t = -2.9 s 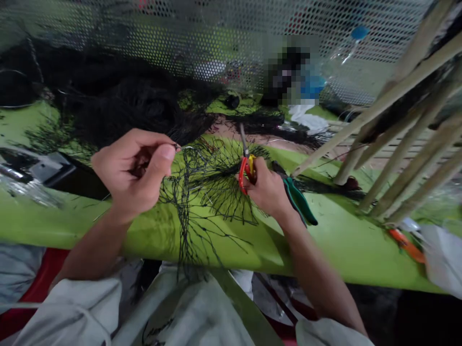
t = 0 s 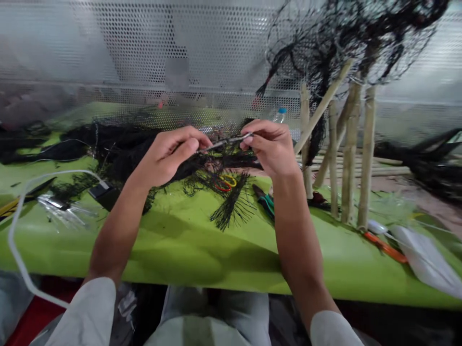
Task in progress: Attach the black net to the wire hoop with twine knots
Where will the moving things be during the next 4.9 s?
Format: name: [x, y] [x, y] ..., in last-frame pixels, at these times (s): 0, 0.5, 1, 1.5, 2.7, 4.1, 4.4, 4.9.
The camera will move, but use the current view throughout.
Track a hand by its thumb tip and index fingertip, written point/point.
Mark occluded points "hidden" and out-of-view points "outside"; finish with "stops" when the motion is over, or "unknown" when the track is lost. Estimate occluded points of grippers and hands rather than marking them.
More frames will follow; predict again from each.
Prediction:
wire hoop with loose black netting: [220, 149] [219, 149] [210, 180] [186, 165] [220, 214] stops
ball of dark red twine: [318, 198] [318, 198] [318, 198] [318, 198] [316, 195] [210, 198] stops
left hand: [197, 139]/[210, 143] [211, 149]/[217, 151] [202, 183]/[205, 186] [173, 168]/[177, 176] [214, 218]/[215, 219] [215, 207]/[214, 198] [212, 207]/[214, 196] [217, 208]/[218, 197]
right hand: [238, 137]/[240, 135] [231, 133]/[228, 129] [234, 181]/[232, 179] [255, 172]/[252, 173] [311, 196]/[315, 189] [218, 204]/[214, 197] [219, 203]/[218, 204] [218, 202]/[221, 201]

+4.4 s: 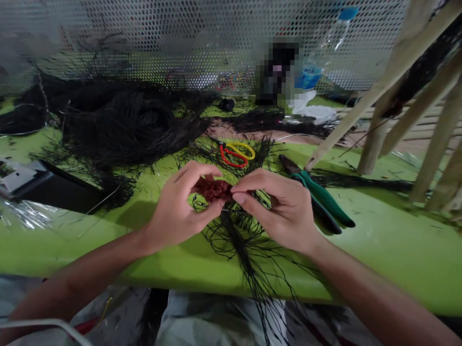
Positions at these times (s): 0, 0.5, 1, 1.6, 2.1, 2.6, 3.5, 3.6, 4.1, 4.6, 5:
ball of dark red twine: [215, 190] [219, 193] [215, 194] [219, 194] [215, 202] [216, 186] [198, 190] [190, 192] [191, 185] [192, 186] [185, 180]
left hand: [220, 199]/[222, 180] [228, 202]/[231, 183] [230, 204]/[231, 181] [230, 204]/[226, 184] [231, 205]/[229, 187] [226, 194]/[221, 177] [214, 188]/[192, 200] [209, 184]/[182, 200] [206, 178]/[200, 172] [211, 196]/[196, 181] [216, 189]/[193, 173]
right hand: [233, 195]/[232, 197] [231, 192]/[235, 191] [235, 200]/[229, 194] [245, 202]/[243, 201] [230, 204]/[230, 198] [238, 205]/[241, 206] [248, 193]/[243, 195] [242, 194]/[235, 186] [269, 193]/[260, 200] [307, 177]/[302, 194] [337, 174]/[330, 194]

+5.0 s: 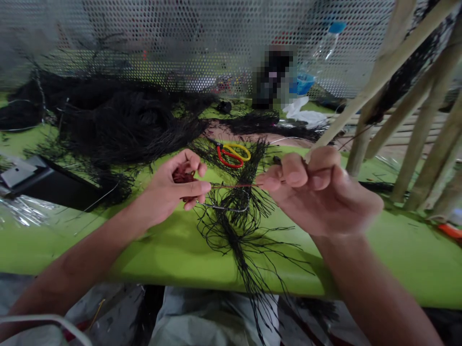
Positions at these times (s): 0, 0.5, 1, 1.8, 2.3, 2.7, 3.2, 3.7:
ball of dark red twine: [185, 178] [191, 188] [183, 173] [175, 161] [166, 154] [147, 139] [176, 152] [185, 162]
left hand: [213, 186]/[192, 171] [198, 191]/[199, 185] [207, 182]/[194, 171] [191, 156]/[183, 148] [184, 151]/[171, 147] [164, 124]/[154, 130] [202, 155]/[195, 145] [195, 159]/[196, 152]
right hand: [321, 173]/[315, 191] [399, 136]/[367, 159] outside outside unknown

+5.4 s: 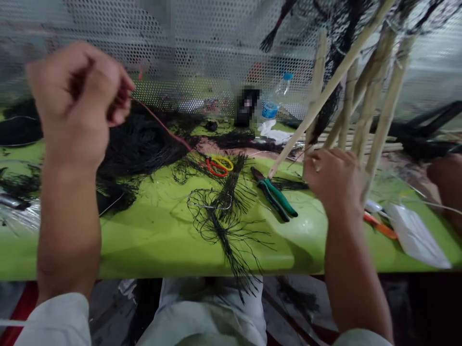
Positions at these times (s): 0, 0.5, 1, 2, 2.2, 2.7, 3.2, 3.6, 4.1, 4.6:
red and yellow scissors: [217, 165] [212, 162] [239, 149] [200, 170] [222, 163] [215, 169] [222, 171] stops
ball of dark red twine: [108, 96] [147, 120] [130, 114] [156, 133] [151, 127] [181, 153] [250, 170] [300, 163] [287, 166] [287, 166]
left hand: [138, 73]/[140, 91] [165, 110]/[170, 120] [145, 97]/[156, 104] [167, 126]/[180, 117] [166, 122]/[176, 116] [185, 132]/[190, 147] [220, 179]/[225, 160] [216, 219]/[221, 198] [217, 228]/[225, 201] [218, 235]/[227, 205]
right hand: [306, 160]/[302, 157] [214, 164]/[218, 159] [259, 148]/[230, 177] [194, 148]/[194, 191] [217, 141]/[215, 176] [209, 163]/[207, 150] [257, 171]/[254, 161] [282, 151]/[289, 146] [242, 111]/[249, 112] [242, 114]/[248, 113]

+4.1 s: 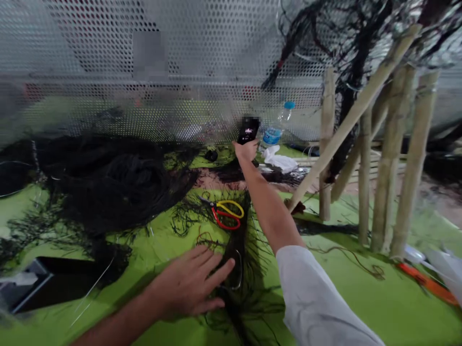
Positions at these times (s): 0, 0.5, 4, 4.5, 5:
left hand: [226, 305]/[233, 262] [228, 311]/[235, 265] [219, 274]/[231, 259] [222, 288]/[217, 273] [224, 292]/[216, 291]
right hand: [241, 139]/[249, 138] [241, 141]/[247, 139] [239, 145]/[245, 142] [224, 167]/[229, 161] [225, 214]/[228, 214]

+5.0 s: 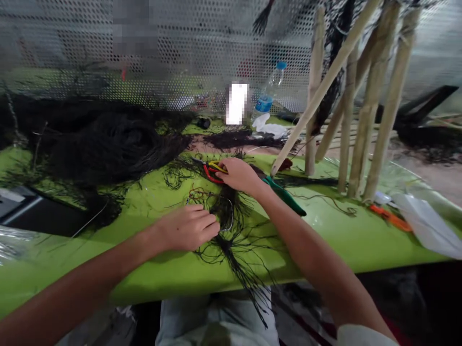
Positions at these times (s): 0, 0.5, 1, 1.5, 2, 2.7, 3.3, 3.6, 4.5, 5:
red and yellow scissors: [214, 171] [232, 161] [236, 163] stops
length of red twine: [318, 196] [318, 196] [318, 196] [299, 197] [235, 150] [213, 190] [210, 179] [216, 173] [278, 157] [314, 143]
left hand: [217, 229]/[210, 231] [218, 237]/[216, 238] [216, 237]/[219, 236] [217, 236]/[218, 236] [220, 235]/[218, 226] [206, 194]/[208, 193] [195, 178]/[194, 181] [191, 173]/[191, 173] unknown
right hand: [218, 173]/[222, 174] [230, 158]/[228, 157] [207, 203]/[196, 203] [207, 204]/[207, 210] [232, 151]/[237, 152] [215, 196]/[216, 197] [223, 178]/[227, 183] [230, 174]/[247, 183] [304, 110]/[291, 129] [329, 123]/[318, 130]

